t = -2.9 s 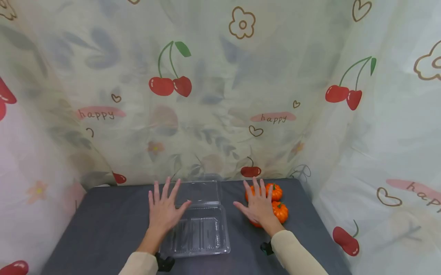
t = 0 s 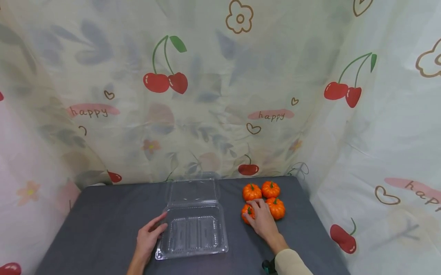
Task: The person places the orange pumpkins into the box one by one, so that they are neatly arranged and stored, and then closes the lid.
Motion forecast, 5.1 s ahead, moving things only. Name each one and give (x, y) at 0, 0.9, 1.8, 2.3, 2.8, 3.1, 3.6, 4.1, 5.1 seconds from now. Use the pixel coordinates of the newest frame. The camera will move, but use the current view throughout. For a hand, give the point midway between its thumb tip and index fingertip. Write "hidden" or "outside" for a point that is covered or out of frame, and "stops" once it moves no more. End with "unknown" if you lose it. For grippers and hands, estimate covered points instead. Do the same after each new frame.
small orange pumpkin: (250, 214) (245, 216) (241, 205) (233, 201) (226, 202) (222, 204) (213, 210) (211, 214) (208, 219)
right hand: (244, 205) (237, 207) (239, 197) (231, 196) (225, 198) (220, 201) (213, 206) (210, 210) (206, 215)

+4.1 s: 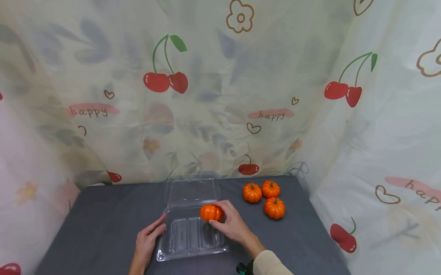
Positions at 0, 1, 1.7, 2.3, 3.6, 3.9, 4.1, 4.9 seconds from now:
small orange pumpkin: (212, 214) (208, 219) stops
right hand: (210, 210) (206, 215) (204, 214) (206, 213) (207, 219) (207, 216) (208, 212) (215, 201)

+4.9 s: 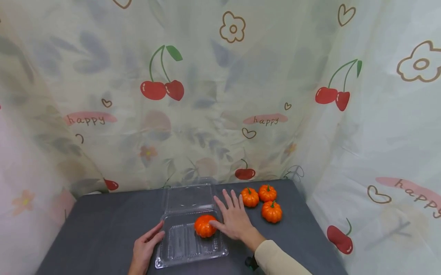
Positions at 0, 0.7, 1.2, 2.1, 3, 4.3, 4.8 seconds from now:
small orange pumpkin: (249, 198) (249, 198) (249, 198) (247, 196) (245, 202) (237, 201) (232, 198)
right hand: (213, 206) (225, 196) (236, 191) (241, 192) (239, 201) (235, 199) (230, 194)

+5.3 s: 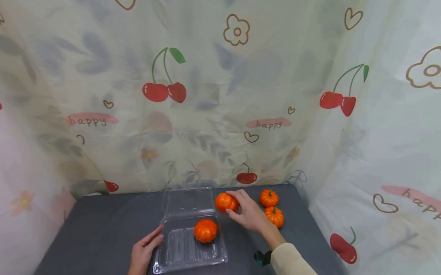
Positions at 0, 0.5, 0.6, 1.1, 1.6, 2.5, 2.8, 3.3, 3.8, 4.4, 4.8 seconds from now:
small orange pumpkin: (227, 203) (220, 213) (219, 216) (215, 229) (212, 238) (210, 245) (209, 246) (209, 250) stops
right hand: (226, 200) (220, 209) (219, 211) (214, 224) (212, 232) (210, 240) (210, 240) (210, 244) stops

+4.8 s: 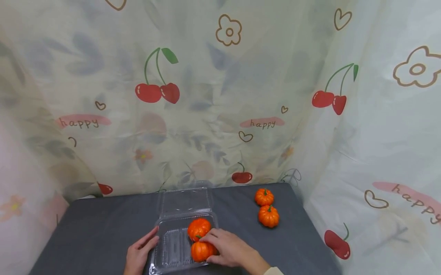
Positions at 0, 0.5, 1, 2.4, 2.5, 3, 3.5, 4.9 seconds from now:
right hand: (204, 246) (209, 228) (217, 217) (247, 203) (250, 203) (260, 203) (269, 203) (265, 210)

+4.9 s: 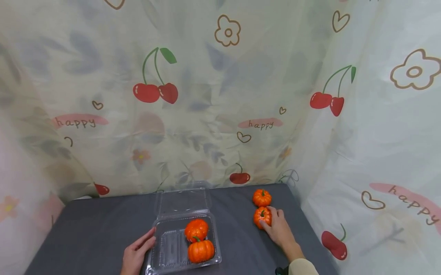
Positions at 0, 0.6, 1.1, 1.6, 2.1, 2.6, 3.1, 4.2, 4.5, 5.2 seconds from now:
small orange pumpkin: (263, 218) (255, 218) (249, 216) (240, 207) (229, 200) (218, 196) (203, 204) (178, 218) (174, 221) (168, 227)
right hand: (262, 211) (249, 213) (247, 207) (240, 199) (232, 193) (221, 191) (207, 200) (180, 212) (176, 215) (169, 221)

